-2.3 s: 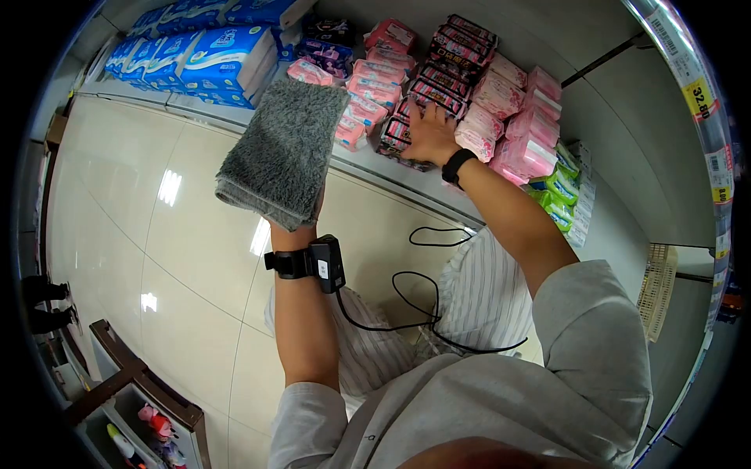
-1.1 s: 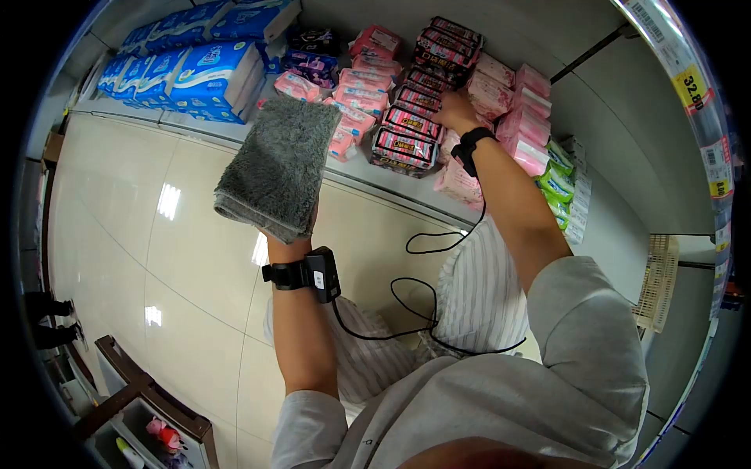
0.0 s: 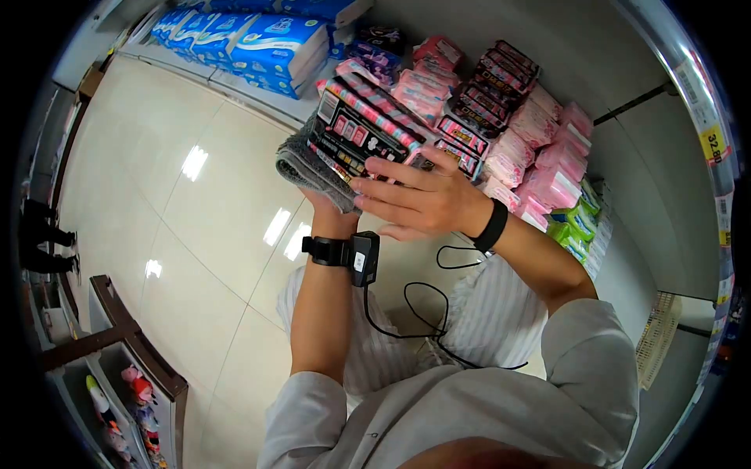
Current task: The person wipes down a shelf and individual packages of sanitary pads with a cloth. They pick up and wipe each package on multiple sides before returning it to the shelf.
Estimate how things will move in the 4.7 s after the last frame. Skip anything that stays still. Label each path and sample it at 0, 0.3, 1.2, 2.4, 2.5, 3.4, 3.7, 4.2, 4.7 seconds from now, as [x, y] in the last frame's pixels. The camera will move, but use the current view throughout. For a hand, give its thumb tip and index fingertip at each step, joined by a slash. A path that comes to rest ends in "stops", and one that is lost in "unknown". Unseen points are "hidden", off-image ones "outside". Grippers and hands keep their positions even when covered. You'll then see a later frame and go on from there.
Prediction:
gray folded cloth: [307, 168] [309, 172] [338, 170] [371, 178] [376, 197] [353, 145] [322, 165] [359, 151] [374, 146]
black and pink pad package: [366, 129] [371, 139] [395, 115] [365, 110] [348, 129] [426, 81] [366, 117] [425, 86] [457, 79]
left hand: [294, 149]/[329, 119] [285, 144]/[327, 110] [302, 135]/[341, 100] [330, 139]/[368, 111] [326, 142]/[363, 118] [308, 136]/[348, 106] [313, 140]/[347, 110] [313, 134]/[351, 108] [317, 137]/[359, 117]
right hand: [386, 219]/[364, 200] [404, 158]/[421, 81] [423, 146]/[464, 62] [389, 158]/[397, 107] [389, 174]/[385, 133] [443, 93]/[471, 64] [388, 186]/[356, 165] [438, 123]/[407, 103] [451, 111]/[449, 70]

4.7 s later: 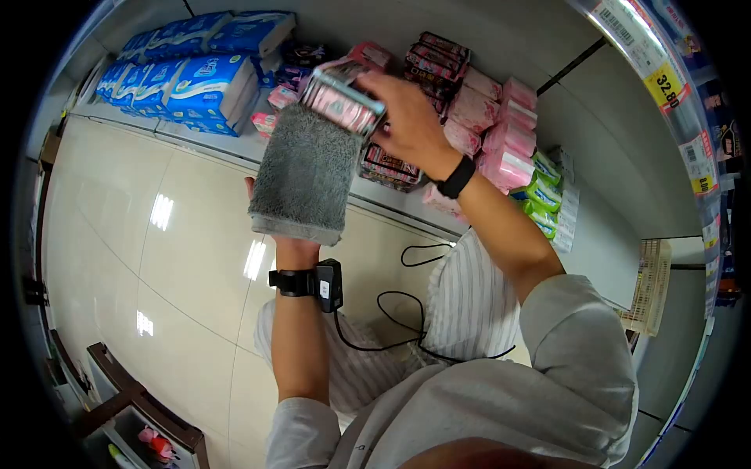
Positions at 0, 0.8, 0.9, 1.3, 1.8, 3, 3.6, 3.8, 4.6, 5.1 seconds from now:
gray folded cloth: [305, 174] [286, 172] [285, 173] [288, 174] [302, 177] [284, 189] [265, 213] [289, 198] [280, 203] [254, 194]
black and pink pad package: [346, 97] [406, 117] [405, 115] [403, 110] stops
black and pink pad package: [416, 99] [416, 99] [416, 99] [416, 99] [417, 100] [224, 160] [230, 186] [215, 163] [218, 159] [222, 165]
left hand: [248, 179]/[285, 149] [231, 185]/[264, 153] [231, 185]/[264, 153] [233, 186]/[268, 151] [244, 188]/[279, 157] [237, 184]/[269, 146] [222, 189]/[248, 144] [243, 183]/[270, 149] [233, 177]/[267, 138] [210, 180]/[238, 143]
right hand: [372, 121]/[358, 82] [408, 124]/[403, 106] [410, 116]/[405, 100] [429, 107]/[430, 93] [430, 104]/[432, 90] [314, 155]/[304, 112] [289, 185]/[289, 117] [290, 173]/[268, 116] [283, 185]/[277, 106] [286, 194]/[293, 87]

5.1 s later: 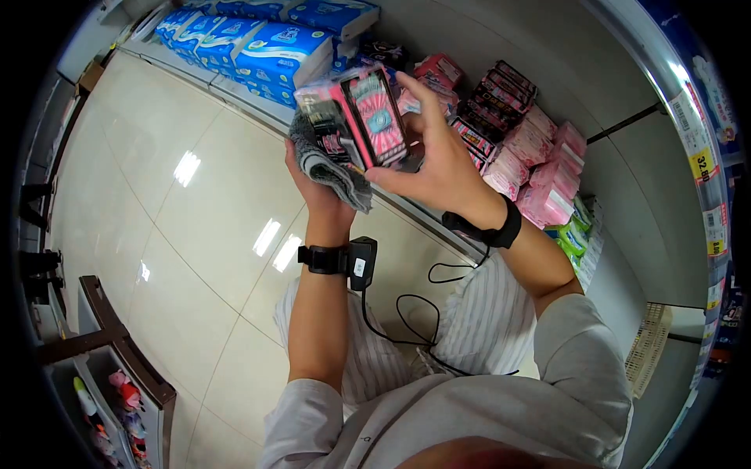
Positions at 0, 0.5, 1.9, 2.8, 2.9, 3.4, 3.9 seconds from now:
gray folded cloth: [325, 164] [353, 185] [335, 180] [351, 202] [354, 199] [372, 147] [368, 149]
black and pink pad package: [354, 117] [344, 118] [355, 125] [365, 146] [374, 143] [477, 85] [477, 108]
left hand: [285, 137]/[321, 110] [313, 131]/[354, 110] [296, 146]/[341, 111] [312, 139]/[359, 116] [320, 139]/[365, 119] [315, 141]/[358, 121] [310, 143]/[355, 122]
right hand: [375, 170]/[408, 74] [376, 176]/[380, 107] [381, 178]/[357, 145] [384, 175]/[388, 84] [391, 176]/[404, 72] [478, 94]/[513, 72] [489, 114]/[495, 101]

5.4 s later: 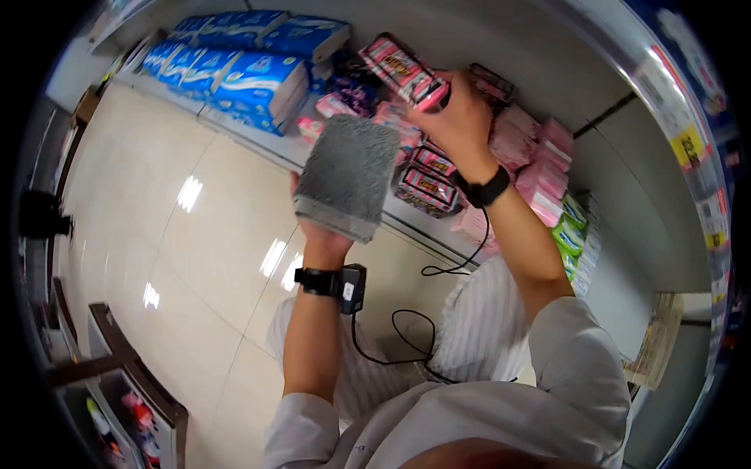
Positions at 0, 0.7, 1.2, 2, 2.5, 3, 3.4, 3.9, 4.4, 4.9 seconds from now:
gray folded cloth: [347, 176] [321, 207] [307, 134] [316, 211] [316, 182] [332, 199] [353, 194] [308, 192] [321, 179] [325, 184]
black and pink pad package: [405, 73] [316, 148] [309, 182] [351, 172] [355, 154] [344, 128] [392, 129] [339, 150] [440, 90] [457, 131]
left hand: [290, 172]/[334, 146] [270, 173]/[298, 139] [266, 181]/[299, 146] [289, 164]/[330, 142] [283, 162]/[321, 140] [293, 166]/[331, 146] [322, 159]/[362, 140] [279, 168]/[312, 141] [277, 177]/[304, 151] [277, 184]/[308, 155]
right hand: [411, 104]/[440, 73] [345, 171]/[359, 116] [336, 208]/[338, 130] [356, 175]/[361, 109] [347, 179]/[380, 121] [340, 189]/[368, 142] [381, 130]/[415, 77] [346, 194]/[383, 137] [458, 103]/[478, 73] [464, 133]/[485, 110]

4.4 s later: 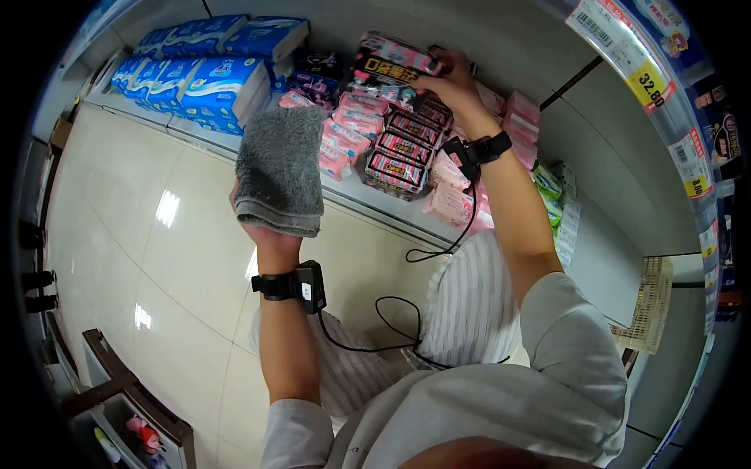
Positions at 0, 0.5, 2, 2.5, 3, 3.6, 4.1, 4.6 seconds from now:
gray folded cloth: [280, 170] [283, 174] [264, 241] [285, 175] [314, 188] [297, 193] [265, 163] [277, 168]
black and pink pad package: [394, 70] [418, 110] [409, 111] stops
black and pink pad package: [442, 69] [442, 69] [422, 56] [322, 167] [336, 138] [321, 126] [313, 152] [319, 125]
left hand: [237, 172]/[262, 144] [237, 179]/[265, 147] [214, 257]/[239, 230] [258, 173]/[297, 140] [281, 165]/[309, 140] [266, 164]/[286, 133] [238, 167]/[261, 138] [248, 148]/[280, 120]
right hand: [412, 80]/[431, 50] [425, 112]/[444, 87] [421, 57]/[439, 46] [349, 221]/[339, 187] [323, 170]/[331, 97] [304, 151]/[327, 86] [312, 184]/[301, 115] [306, 157]/[325, 83]

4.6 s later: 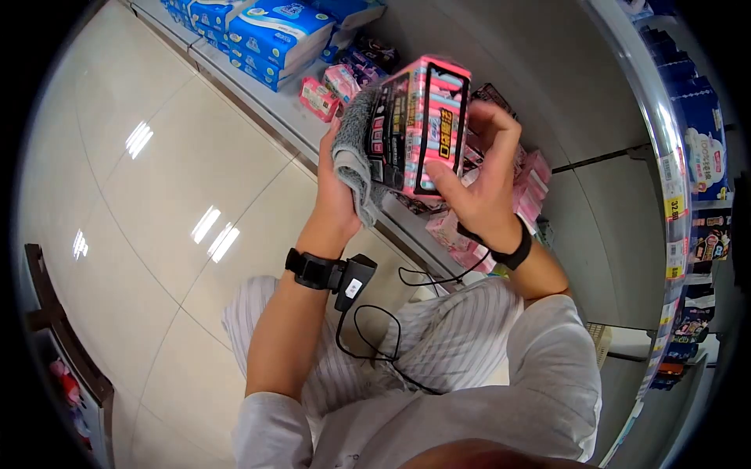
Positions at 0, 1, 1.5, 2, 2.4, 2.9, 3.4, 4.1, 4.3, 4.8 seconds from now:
gray folded cloth: [354, 152] [393, 141] [385, 148] [392, 151] [393, 163] [347, 159] [384, 196] [374, 181] [358, 152] [377, 175]
black and pink pad package: [420, 127] [464, 173] [475, 105] [475, 119] stops
black and pink pad package: [494, 100] [494, 100] [493, 100] [492, 99] [490, 97] [406, 182] [431, 126] [426, 139] [430, 167] [422, 153]
left hand: [333, 114]/[377, 99] [377, 140]/[368, 119] [344, 131]/[373, 120] [350, 132]/[379, 124] [356, 140]/[391, 125] [327, 144]/[372, 126] [345, 148]/[384, 129] [336, 148]/[381, 124] [330, 147]/[373, 129] [355, 148]/[397, 130]
right hand: [423, 163]/[479, 99] [471, 172]/[478, 133] [479, 105]/[499, 90] [490, 108]/[509, 96] [492, 113]/[511, 101] [425, 223]/[442, 171] [429, 180]/[448, 146] [455, 176]/[445, 159] [420, 232]/[411, 224] [436, 195]/[467, 136]

